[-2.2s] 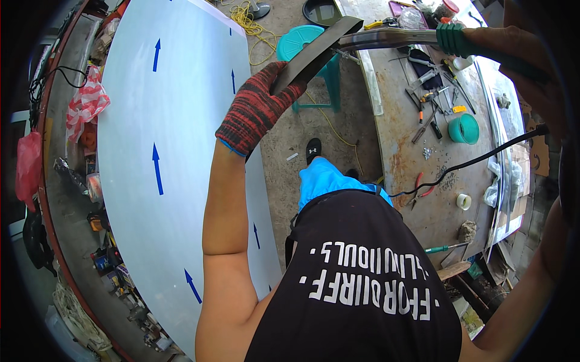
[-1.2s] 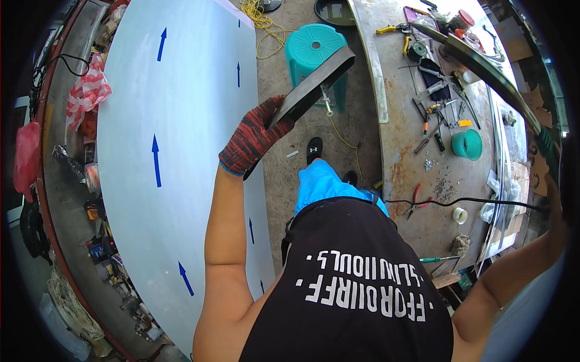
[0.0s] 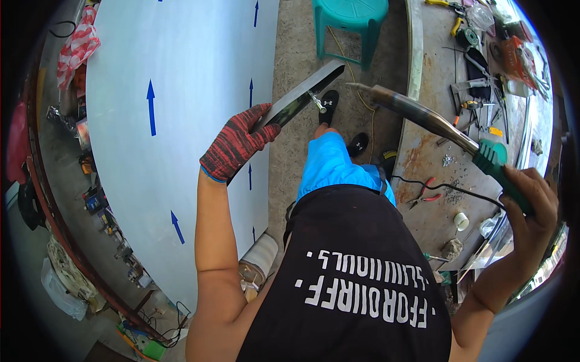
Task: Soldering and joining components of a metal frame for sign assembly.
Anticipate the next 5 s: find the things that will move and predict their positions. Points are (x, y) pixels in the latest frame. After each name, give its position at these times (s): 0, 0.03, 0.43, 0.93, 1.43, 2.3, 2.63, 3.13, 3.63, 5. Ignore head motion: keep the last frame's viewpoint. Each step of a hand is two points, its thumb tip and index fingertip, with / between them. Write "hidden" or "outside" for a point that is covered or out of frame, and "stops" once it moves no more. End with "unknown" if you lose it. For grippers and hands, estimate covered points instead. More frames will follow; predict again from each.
gray sheet-metal letter frame: (292, 100) (293, 99) (297, 104) (300, 102) (305, 100) (310, 101) (312, 100) (318, 97) (322, 96) (329, 89)
green-handled soldering iron: (458, 138) (457, 138) (459, 135) (441, 133) (440, 128) (438, 111) (439, 118) (444, 125) (450, 122) (466, 127)
left hand: (280, 128)/(273, 110) (282, 128)/(274, 110) (281, 137)/(275, 116) (284, 135)/(275, 111) (291, 131)/(280, 111) (300, 128)/(287, 106) (305, 127)/(288, 103) (309, 124)/(294, 100) (314, 122)/(297, 97) (320, 118)/(303, 90)
right hand: (504, 205)/(511, 171) (505, 204)/(512, 167) (515, 188)/(522, 155) (496, 196)/(494, 150) (482, 171)/(474, 124) (518, 173)/(518, 147) (489, 161)/(487, 126) (494, 178)/(483, 137) (506, 168)/(492, 132) (519, 183)/(517, 147)

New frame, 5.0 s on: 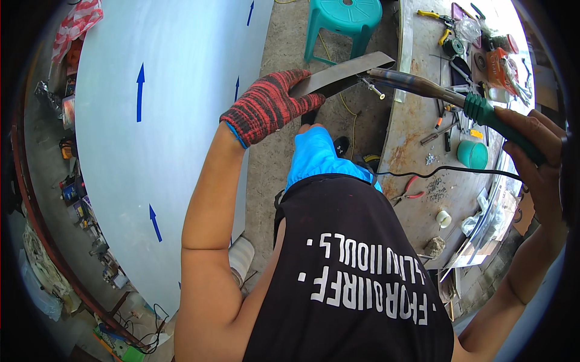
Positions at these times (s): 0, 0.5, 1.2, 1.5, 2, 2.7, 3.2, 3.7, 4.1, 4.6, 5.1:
gray sheet-metal letter frame: (330, 77) (332, 74) (334, 74) (336, 72) (338, 75) (337, 76) (347, 57) (343, 56) (356, 39) (372, 36) (369, 23)
green-handled soldering iron: (460, 102) (462, 103) (464, 105) (462, 109) (455, 112) (461, 120) (485, 111) (491, 109) (507, 116) (527, 141) (537, 148)
left hand: (321, 102)/(303, 78) (323, 101)/(305, 75) (327, 102)/(305, 74) (329, 101)/(306, 72) (331, 101)/(308, 75) (329, 103)/(307, 77) (331, 87)/(314, 64) (327, 85)/(309, 61) (344, 70)/(324, 44) (361, 66)/(342, 36) (360, 54)/(344, 29)

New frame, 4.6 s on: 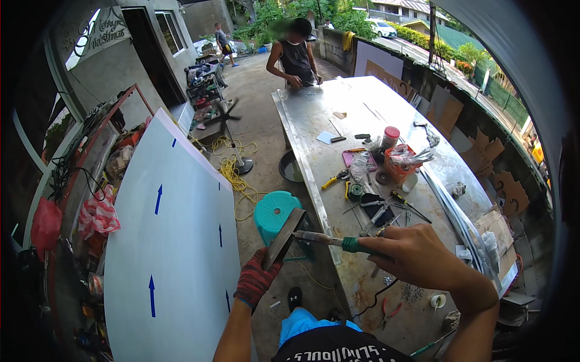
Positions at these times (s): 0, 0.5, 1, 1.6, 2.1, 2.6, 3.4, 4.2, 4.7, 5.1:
gray sheet-metal letter frame: (280, 243) (275, 236) (280, 233) (275, 235) (274, 229) (275, 230) (274, 234) (271, 236) (269, 233) (269, 228)
green-handled soldering iron: (343, 243) (349, 239) (354, 237) (344, 233) (344, 227) (339, 229) (327, 238) (336, 239) (343, 236) (356, 229)
left hand: (280, 263)/(266, 250) (276, 258)/(265, 246) (280, 255)/(267, 242) (275, 254)/(262, 242) (275, 251)/(261, 238) (275, 252)/(259, 239) (275, 255)/(259, 242) (272, 255)/(263, 243) (271, 256)/(260, 243) (270, 252)/(258, 239)
right hand: (376, 260)/(367, 245) (387, 257)/(377, 240) (397, 255)/(384, 234) (389, 246)/(376, 225) (386, 244)/(373, 224) (385, 243)/(368, 221) (371, 250)/(356, 237) (367, 254)/(354, 239) (376, 255)/(362, 239) (399, 244)/(388, 223)

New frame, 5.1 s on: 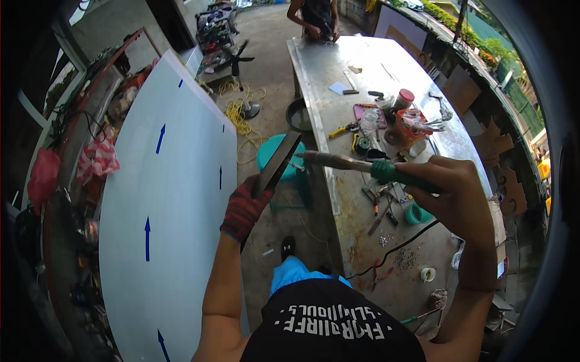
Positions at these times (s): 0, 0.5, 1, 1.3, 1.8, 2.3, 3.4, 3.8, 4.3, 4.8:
gray sheet-metal letter frame: (275, 167) (277, 172) (279, 172) (280, 176) (288, 182) (290, 183) (271, 184) (267, 182) (272, 176) (279, 161)
green-handled soldering iron: (370, 167) (349, 169) (340, 167) (340, 171) (337, 178) (337, 178) (406, 174) (382, 198) (386, 234) (395, 268)
left hand: (273, 191)/(262, 178) (274, 194)/(260, 181) (275, 194)/(261, 179) (276, 197)/(263, 182) (283, 202)/(271, 189) (285, 203)/(273, 190) (269, 207)/(259, 192) (274, 200)/(258, 187) (278, 193)/(264, 180) (281, 183)/(272, 170)
right hand: (412, 192)/(404, 166) (401, 189)/(388, 161) (391, 180)/(379, 157) (389, 183)/(378, 160) (390, 183)/(375, 165) (392, 183)/(377, 163) (430, 210)/(433, 194) (398, 231)/(396, 219) (384, 263)/(387, 254) (379, 291)/(385, 283)

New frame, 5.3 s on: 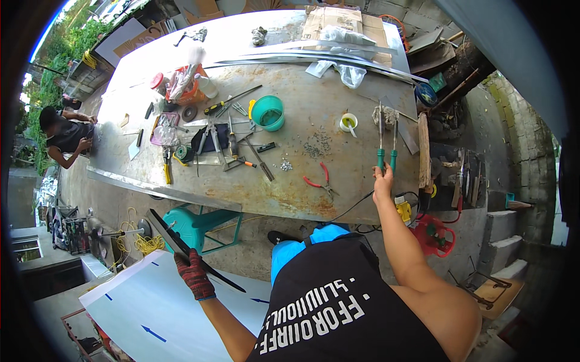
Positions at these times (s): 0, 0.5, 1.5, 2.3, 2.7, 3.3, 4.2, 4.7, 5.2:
gray sheet-metal letter frame: (177, 243) (179, 251) (183, 226) (181, 204) (174, 208) (182, 198) (188, 238) (205, 246) (214, 247)
left hand: (190, 251)/(177, 249) (197, 257)/(183, 256) (201, 253)/(179, 237) (210, 233)/(183, 224) (203, 219)/(179, 213) (213, 213)/(203, 205) (201, 243)/(190, 240) (213, 256)/(208, 248) (229, 267)/(217, 250)
right hand: (375, 166)/(379, 161) (377, 165)/(383, 165) (263, 206)/(251, 180) (225, 263)/(205, 248) (219, 274)/(196, 260) (220, 270)/(200, 262) (240, 286)/(217, 276) (212, 222)/(200, 212) (229, 248)/(217, 245)

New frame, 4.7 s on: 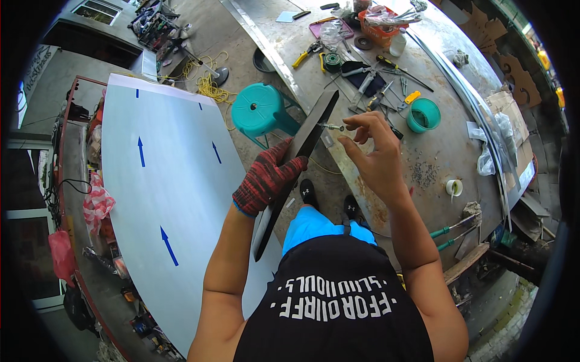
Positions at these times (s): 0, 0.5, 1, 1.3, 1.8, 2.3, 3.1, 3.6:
gray sheet-metal letter frame: (304, 145) (307, 154) (281, 205) (277, 215) (276, 209) (278, 210) (281, 212) (283, 210)
left hand: (304, 161)/(299, 148) (303, 182)/(303, 158) (276, 223)/(278, 208) (272, 231)/(275, 220) (271, 228)/(271, 216) (271, 229)/(273, 217) (275, 230)/(278, 219) (280, 227)/(281, 219)
right hand: (345, 140)/(349, 123) (332, 173)/(336, 163) (298, 211)/(296, 201) (292, 217)/(289, 207) (294, 210)/(293, 201) (293, 216)/(292, 205) (294, 215)/(294, 206) (297, 211)/(299, 202)

